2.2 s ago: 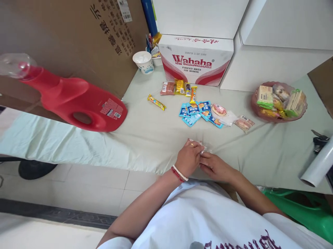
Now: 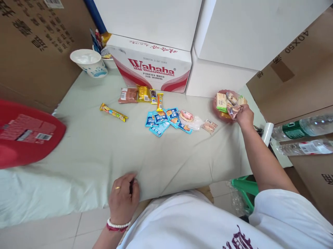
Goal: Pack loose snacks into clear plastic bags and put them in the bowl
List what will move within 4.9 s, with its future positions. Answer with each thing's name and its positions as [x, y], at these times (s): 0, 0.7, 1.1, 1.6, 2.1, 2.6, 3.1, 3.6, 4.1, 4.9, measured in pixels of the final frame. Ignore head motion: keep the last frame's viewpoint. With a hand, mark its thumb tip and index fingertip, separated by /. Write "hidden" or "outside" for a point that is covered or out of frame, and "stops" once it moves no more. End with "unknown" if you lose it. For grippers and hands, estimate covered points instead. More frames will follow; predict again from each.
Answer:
empty clear plastic bag: [196, 123] [191, 123] [188, 130] [168, 159] [176, 161] [163, 163] [162, 158] [166, 157] [160, 158] [155, 158]
left hand: [135, 181]/[138, 176] [136, 182]/[141, 176] [144, 177]/[146, 177] [167, 166]/[165, 168] [153, 166]/[150, 168] [154, 173]/[149, 168] [146, 179]/[143, 173] [152, 162]/[148, 167] [150, 168]/[146, 167] [149, 165]/[146, 170]

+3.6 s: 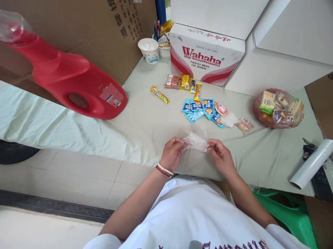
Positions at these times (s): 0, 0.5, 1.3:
empty clear plastic bag: [196, 142] [190, 141] [188, 139]
right hand: [208, 148]/[206, 142] [201, 142]/[198, 141] [204, 127]/[200, 124]

